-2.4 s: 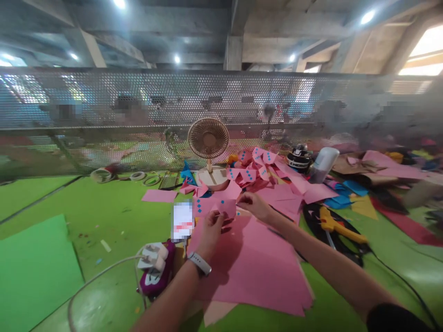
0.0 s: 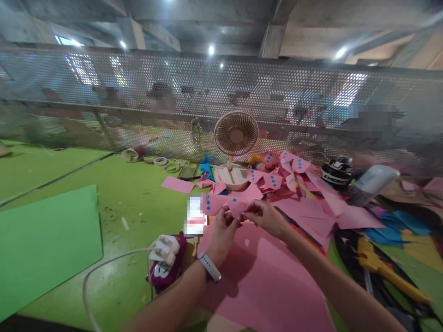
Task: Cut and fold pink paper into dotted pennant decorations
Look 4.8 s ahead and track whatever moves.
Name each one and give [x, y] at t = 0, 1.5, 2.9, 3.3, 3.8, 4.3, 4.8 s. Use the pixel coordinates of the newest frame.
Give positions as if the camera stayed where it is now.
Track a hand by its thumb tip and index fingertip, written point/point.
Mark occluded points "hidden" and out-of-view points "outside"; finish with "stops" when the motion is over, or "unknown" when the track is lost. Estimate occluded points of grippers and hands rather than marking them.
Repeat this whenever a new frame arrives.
pink paper pennant with blue dots: [223, 204] [234, 205] stops
left hand: [243, 216]/[234, 211] [249, 218]/[247, 222] [251, 222]/[251, 225] [250, 219]/[249, 223] [246, 216]/[247, 224] stops
right hand: [244, 214]/[246, 214] [255, 215]/[253, 218] [255, 217]/[255, 217] [256, 212]/[255, 211] stops

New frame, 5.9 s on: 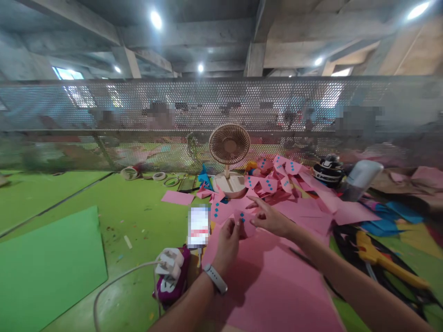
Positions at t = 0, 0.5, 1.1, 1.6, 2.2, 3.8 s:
pink paper pennant with blue dots: [230, 212] [229, 214] [225, 206] [229, 205] [240, 211] [238, 214]
small blue paper diamond: [242, 220] [240, 215] [236, 208] [241, 207] [253, 216] [251, 220]
left hand: [242, 220]/[244, 229] [245, 221]/[244, 227] [240, 216]/[238, 216] [243, 218]/[242, 216] [254, 225]/[252, 224] [254, 228]/[250, 233]
right hand: [252, 221]/[246, 199] [252, 223]/[246, 195] [255, 193]/[255, 178] [294, 169]/[291, 168] [394, 268]/[373, 246] unknown

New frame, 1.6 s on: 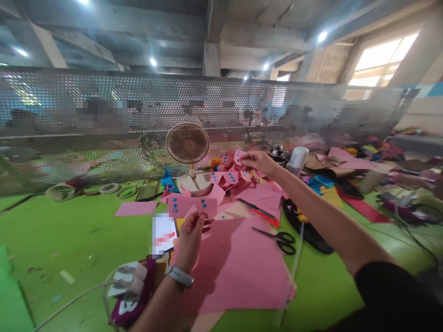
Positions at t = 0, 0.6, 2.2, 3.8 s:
pink paper pennant with blue dots: [192, 206] [203, 209] [201, 212] [207, 214]
small blue paper diamond: [204, 206] [216, 211] [214, 215] [219, 215]
left hand: [206, 215]/[206, 214] [216, 219]/[217, 219] [217, 222]/[215, 228] [222, 223]/[221, 228]
right hand: [245, 162]/[243, 161] [321, 225]/[309, 212] unknown

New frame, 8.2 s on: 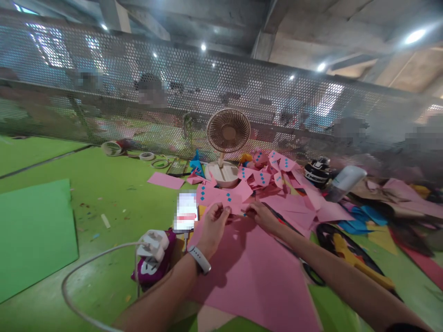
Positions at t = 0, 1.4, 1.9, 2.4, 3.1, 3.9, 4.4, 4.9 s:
small blue paper diamond: [229, 199] [229, 201] [233, 202] [234, 203] [235, 203] stops
left hand: [233, 209]/[228, 213] [233, 209]/[230, 212] [238, 212]/[234, 211] [242, 214]/[235, 211] [242, 217]/[234, 212] [243, 217]/[234, 205] stops

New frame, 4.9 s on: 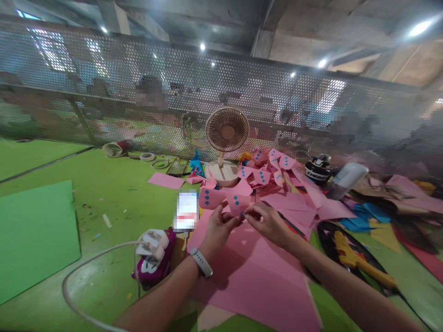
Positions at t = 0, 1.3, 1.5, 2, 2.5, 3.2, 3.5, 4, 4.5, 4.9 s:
pink paper pennant with blue dots: [222, 199] [225, 202] [225, 201] [225, 202] [225, 203] [225, 210] [230, 212] [233, 209] [232, 208] [249, 202]
small blue paper diamond: [237, 202] [239, 206] [239, 206] [239, 206] [239, 207] [240, 214] [244, 218] [248, 214] [246, 210] [263, 206]
small blue paper diamond: [244, 214] [241, 211] [241, 211] [241, 212] [241, 213] [245, 216] [247, 217] [250, 220] [247, 216] [264, 213]
left hand: [244, 216]/[232, 202] [242, 214]/[242, 214] [244, 216]/[241, 216] [243, 215]/[241, 217] [243, 215]/[241, 217] [247, 219]/[243, 226] [253, 224]/[250, 226] stops
right hand: [248, 216]/[245, 216] [245, 213]/[243, 217] [245, 214]/[243, 217] [246, 214]/[243, 216] [249, 208]/[251, 211] [252, 211]/[251, 221] [257, 217]/[256, 223] [262, 213]/[260, 222] [258, 216]/[255, 224] [273, 204]/[274, 214]

